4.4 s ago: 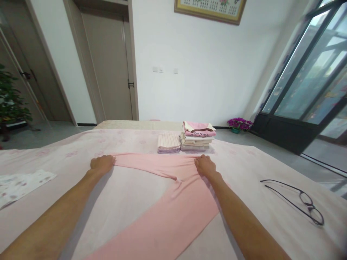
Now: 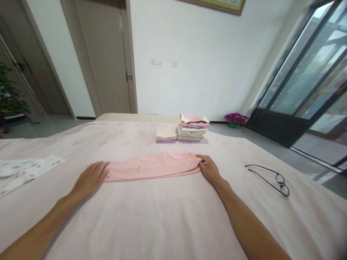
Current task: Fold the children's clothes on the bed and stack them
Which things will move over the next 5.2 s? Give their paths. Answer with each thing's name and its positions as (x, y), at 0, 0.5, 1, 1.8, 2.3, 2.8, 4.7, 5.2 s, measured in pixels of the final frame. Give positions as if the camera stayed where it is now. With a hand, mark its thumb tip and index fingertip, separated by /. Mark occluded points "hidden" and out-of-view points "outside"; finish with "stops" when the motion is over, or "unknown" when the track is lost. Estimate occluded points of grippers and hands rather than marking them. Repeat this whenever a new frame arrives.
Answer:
pink children's pants with daisy print: (151, 167) (150, 167) (150, 168) (150, 167) (158, 168) (156, 171) (148, 166) (147, 166)
left hand: (107, 170)/(108, 165) (103, 170)/(106, 163) (100, 173)/(105, 163) (144, 154)/(145, 154) (158, 160)/(157, 161) unknown
right hand: (202, 164)/(197, 156) (204, 164)/(202, 160) (209, 166)/(201, 163) (188, 153)/(187, 148) (187, 156)/(186, 154) (188, 155)/(187, 155) (190, 153)/(193, 152) unknown

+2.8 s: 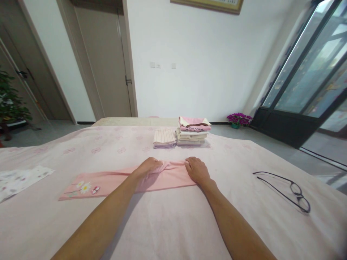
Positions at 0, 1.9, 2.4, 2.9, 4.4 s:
pink children's pants with daisy print: (152, 181) (144, 176) (144, 175) (138, 178) (139, 178)
right hand: (187, 163)/(187, 162) (190, 160)/(193, 158) unknown

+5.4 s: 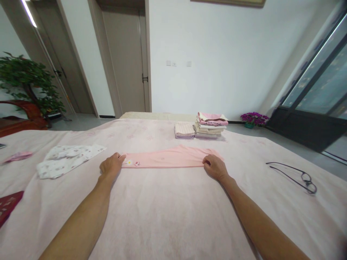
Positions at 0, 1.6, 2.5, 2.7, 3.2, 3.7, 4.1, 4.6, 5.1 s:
pink children's pants with daisy print: (169, 158) (174, 158) (172, 159) (173, 158) (177, 157) (182, 156) stops
left hand: (125, 155)/(120, 162) (136, 160)/(136, 152) (127, 155)/(130, 153) unknown
right hand: (208, 163)/(205, 163) (209, 160)/(209, 155) (208, 159)/(207, 154) (190, 163)/(188, 155) (153, 166)/(149, 162) (157, 156)/(157, 151) (159, 156)/(159, 154) (162, 155)/(161, 156) (162, 154)/(163, 155)

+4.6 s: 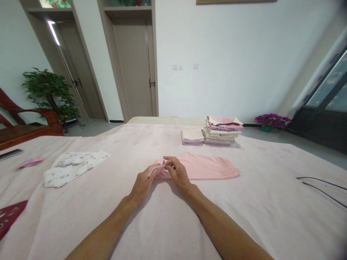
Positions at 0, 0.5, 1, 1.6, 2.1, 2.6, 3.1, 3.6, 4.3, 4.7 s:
pink children's pants with daisy print: (191, 167) (192, 167) (193, 167) (196, 167) (187, 169) (202, 165) (202, 168) stops
left hand: (157, 170)/(162, 165) (157, 170)/(159, 162) (154, 167)/(159, 164) (164, 175)/(165, 160) (160, 173)/(163, 160) (172, 175)/(175, 162) (175, 177)/(184, 167) (179, 177)/(186, 171) (179, 169)/(180, 168) (180, 159)/(176, 162)
right hand: (167, 166)/(166, 166) (167, 164)/(168, 165) (168, 163)/(168, 161) (164, 159)/(166, 164) (183, 142)/(184, 143) (216, 145)/(216, 145) (225, 160)/(225, 164) (224, 164)/(226, 166) (226, 163)/(226, 158) (225, 163)/(233, 160)

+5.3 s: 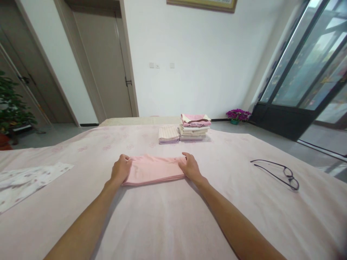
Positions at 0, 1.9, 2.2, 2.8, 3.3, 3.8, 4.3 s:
pink children's pants with daisy print: (155, 170) (155, 172) (161, 171) (167, 165) (168, 165) (170, 165) (165, 162)
left hand: (131, 160)/(130, 160) (137, 160)/(136, 162) (157, 158)/(158, 160) (161, 172)/(157, 156) (153, 178)/(156, 162) (159, 180)/(166, 169) (174, 189)/(174, 172)

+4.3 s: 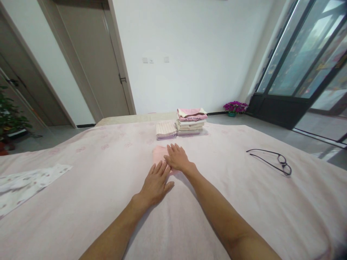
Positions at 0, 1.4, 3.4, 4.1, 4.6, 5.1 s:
pink children's pants with daisy print: (163, 157) (165, 160) hidden hidden (162, 125) (164, 126)
left hand: (172, 182)/(172, 166) (140, 172)/(143, 166) (140, 170)/(144, 163) stops

